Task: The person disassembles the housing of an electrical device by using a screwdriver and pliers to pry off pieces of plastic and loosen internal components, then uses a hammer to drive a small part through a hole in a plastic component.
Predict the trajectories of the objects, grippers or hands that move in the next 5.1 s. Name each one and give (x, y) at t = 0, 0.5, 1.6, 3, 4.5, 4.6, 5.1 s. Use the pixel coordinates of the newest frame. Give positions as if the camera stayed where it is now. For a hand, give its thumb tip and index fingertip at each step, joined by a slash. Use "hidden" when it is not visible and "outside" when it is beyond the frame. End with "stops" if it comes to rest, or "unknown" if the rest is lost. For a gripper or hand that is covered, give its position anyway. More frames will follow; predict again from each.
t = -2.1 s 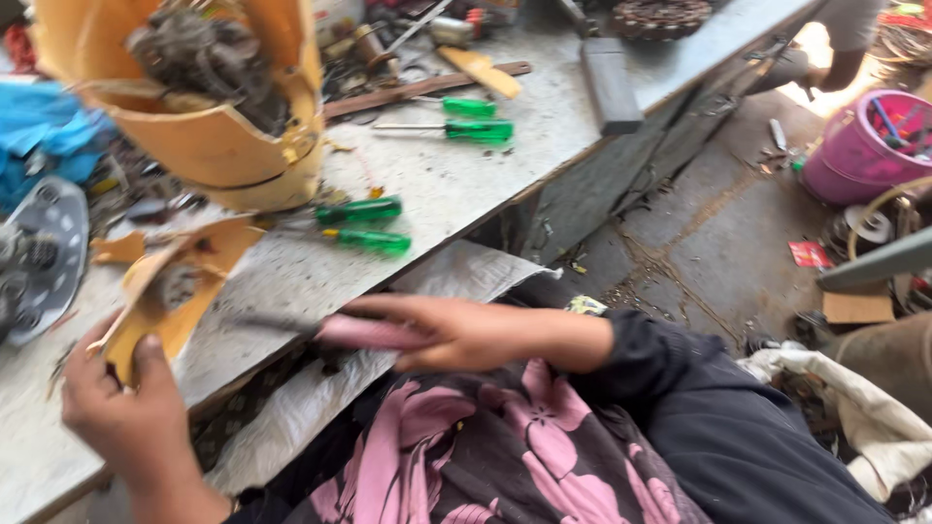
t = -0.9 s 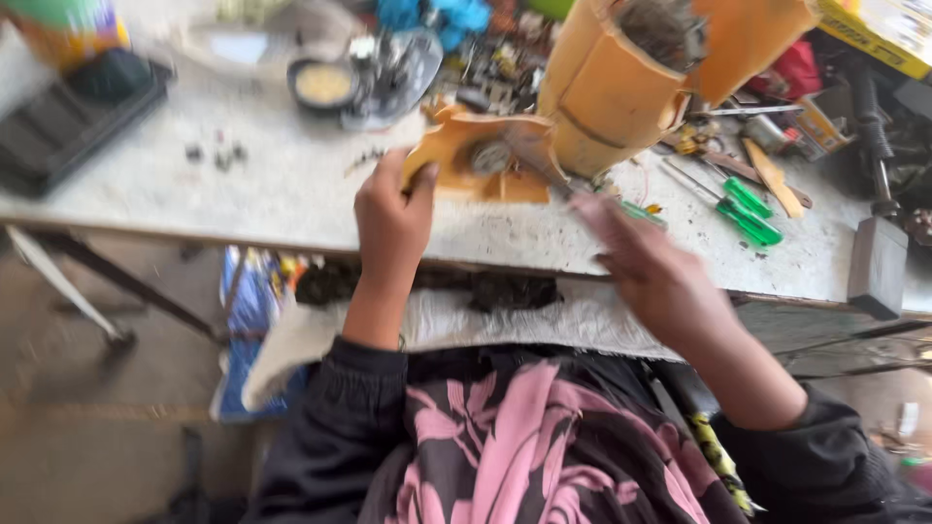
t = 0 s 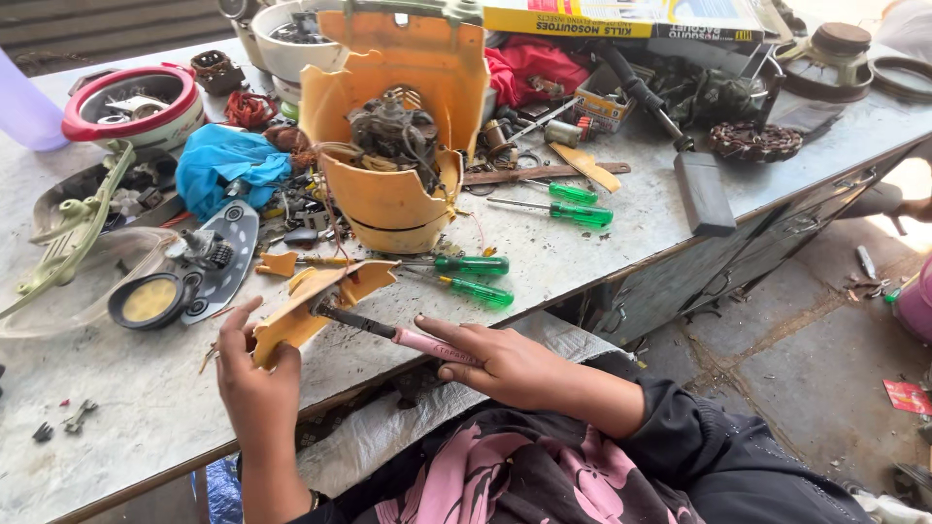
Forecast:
yellow plastic housing piece with rotary knob switch: (313, 303) (321, 300) (306, 298) (321, 292) (252, 282) (235, 284) (173, 298)
pink-handled pliers: (400, 336) (423, 347) (362, 304) (347, 293) (411, 302) (416, 315) (348, 326)
curved yellow plastic fragment: hidden hidden hidden hidden (301, 341) (301, 341) (278, 286)
left hand: (284, 342)/(259, 309) (293, 320)/(273, 306) (285, 318)/(273, 311) (285, 318)/(272, 309) (222, 333)/(240, 326) (204, 342)/(218, 333) (179, 353)/(173, 341)
right hand: (443, 376)/(421, 316) (460, 384)/(440, 325) (424, 349)/(394, 292) (426, 346)/(386, 279) (455, 342)/(434, 282) (461, 359)/(439, 297) (395, 343)/(345, 320)

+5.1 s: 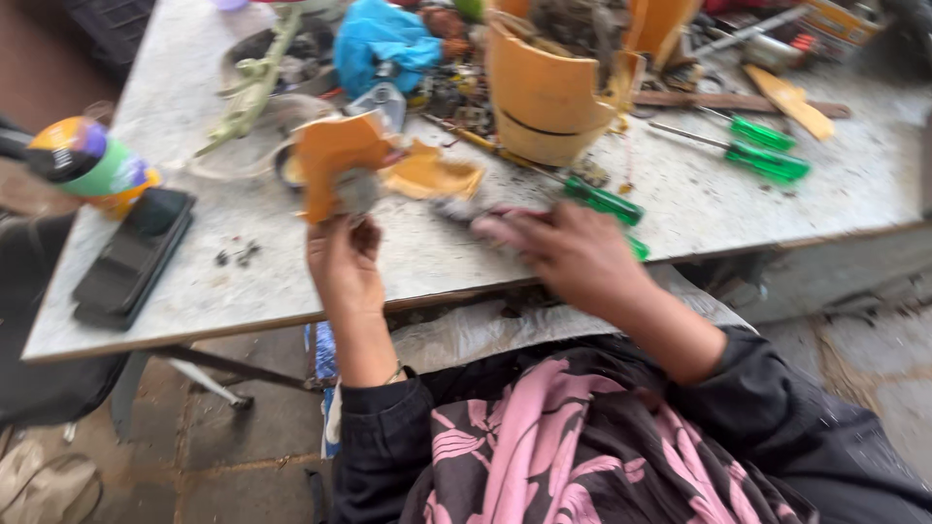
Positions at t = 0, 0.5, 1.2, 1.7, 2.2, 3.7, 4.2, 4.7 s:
yellow plastic housing piece with rotary knob switch: (344, 163) (432, 190) (430, 188) (415, 186) (411, 183) (533, 260) (571, 251) (604, 285)
pink-handled pliers: (492, 223) (583, 193) (519, 219) (483, 222) (490, 233) (715, 205) stops
curved yellow plastic fragment: (431, 172) (447, 152) stops
left hand: (341, 213)/(338, 202) (406, 216)/(383, 206) (403, 206)/(407, 208) (399, 211)/(399, 215) (398, 210)/(391, 212) (452, 232)/(481, 232) (588, 301)/(552, 239) (607, 332)/(586, 269)
right hand: (527, 254)/(486, 219) (592, 281)/(591, 211) (544, 256)/(503, 223) (538, 262)/(502, 221) (534, 263)/(505, 215) (578, 324)/(586, 221) (572, 336)/(590, 238) (604, 343)/(623, 271)

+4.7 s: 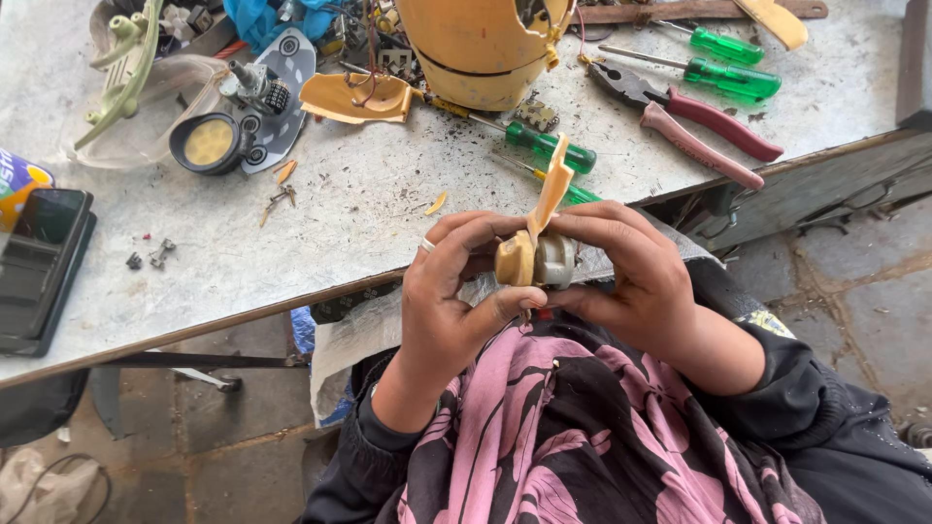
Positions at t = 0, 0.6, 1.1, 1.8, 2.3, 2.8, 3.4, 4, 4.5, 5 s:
yellow plastic housing piece with rotary knob switch: (539, 240) (517, 257) (516, 243) (531, 265) (567, 280) (557, 282) (557, 277) (519, 281) (480, 267) (365, 204)
left hand: (543, 296)/(516, 225) (500, 271)/(489, 252) (489, 243)/(488, 251) (483, 235)/(492, 240) (525, 277)/(494, 276) (502, 258)/(493, 280) (544, 315)/(521, 238) (490, 268)/(528, 262) (426, 267)/(449, 246) (354, 231)/(322, 205)
right hand: (548, 302)/(559, 221) (528, 324)/(531, 254) (525, 317)/(533, 229) (531, 299)/(539, 235) (550, 319)/(557, 245) (529, 303)/(534, 252) (542, 315)/(546, 255) (521, 311)/(521, 265) (523, 302)/(512, 233) (587, 222)/(595, 160)

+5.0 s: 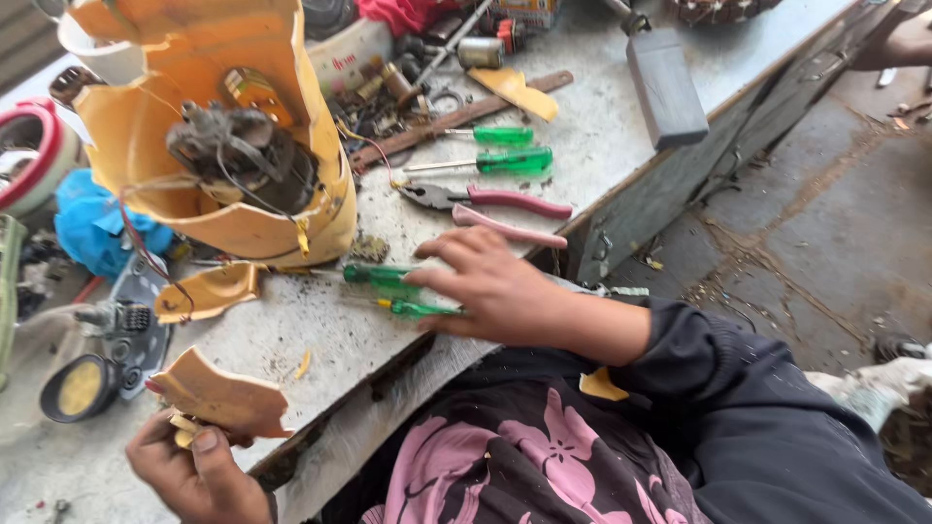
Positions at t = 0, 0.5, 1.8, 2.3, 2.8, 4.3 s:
yellow plastic housing piece with rotary knob switch: (218, 397) (182, 386) (200, 385) (177, 414) (178, 389) (345, 322)
pink-handled pliers: (478, 207) (478, 207) (478, 207) (351, 169) (381, 151) (381, 151)
dark green screwdriver with long yellow shaft: (379, 275) (379, 275) (379, 275) (315, 237) (318, 222) (329, 191)
left hand: (205, 436)/(180, 413) (169, 420)/(135, 411) (171, 419)/(163, 392) (179, 410)/(169, 396) (173, 392)/(165, 381) (331, 352)/(294, 318)
right hand: (426, 330)/(408, 277) (404, 256)/(381, 148) (418, 316)/(360, 268) (362, 220)/(312, 208) (356, 230)/(315, 234) (497, 162)/(490, 132)

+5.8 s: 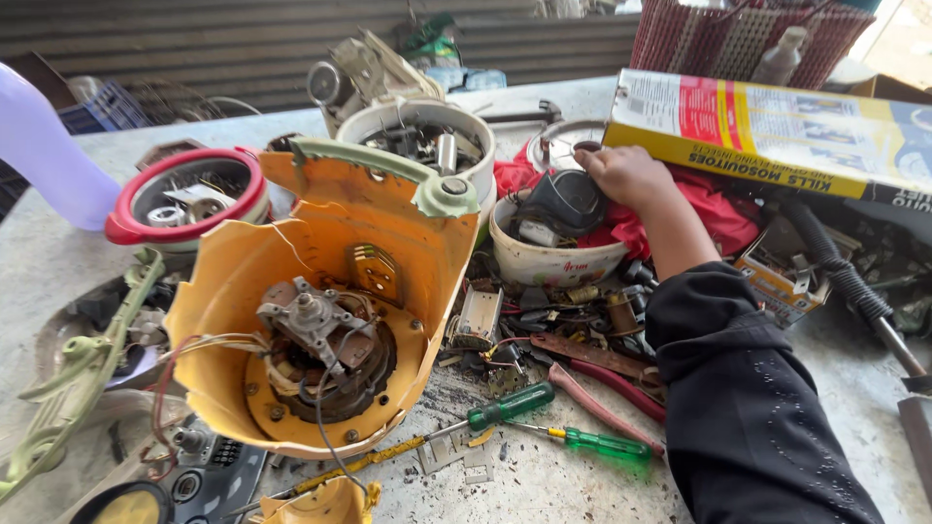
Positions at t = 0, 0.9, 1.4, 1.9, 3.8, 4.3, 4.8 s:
dark-handled hammer: (517, 116) (517, 116) (517, 116) (517, 116) hidden hidden (782, 351)
right hand: (581, 155)/(589, 161) (572, 66)/(572, 94) (586, 79)/(569, 100) (581, 87)/(560, 102) unknown

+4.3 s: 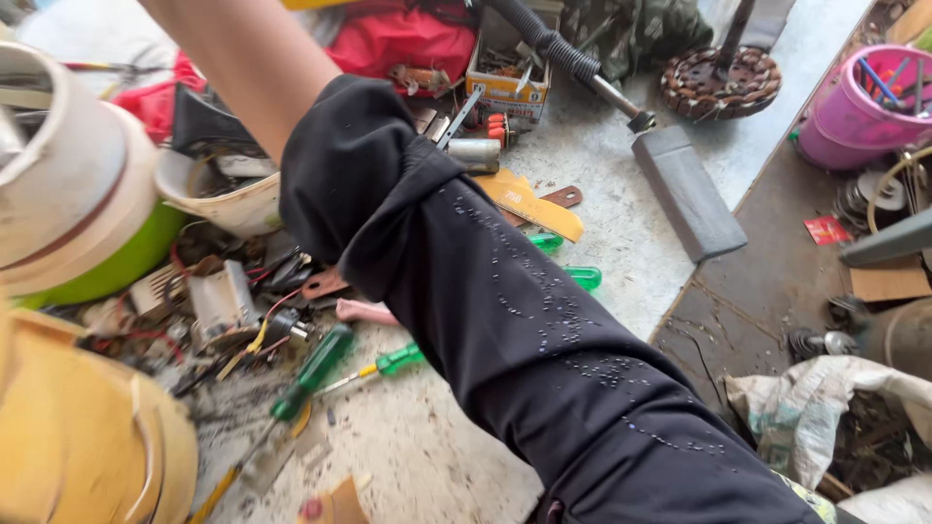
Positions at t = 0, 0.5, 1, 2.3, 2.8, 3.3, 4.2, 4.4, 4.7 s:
yellow plastic housing piece with rotary knob switch: (363, 503) (347, 512) outside outside outside outside outside outside outside
dark-handled hammer: hidden (523, 163) outside outside outside outside outside outside (423, 520)

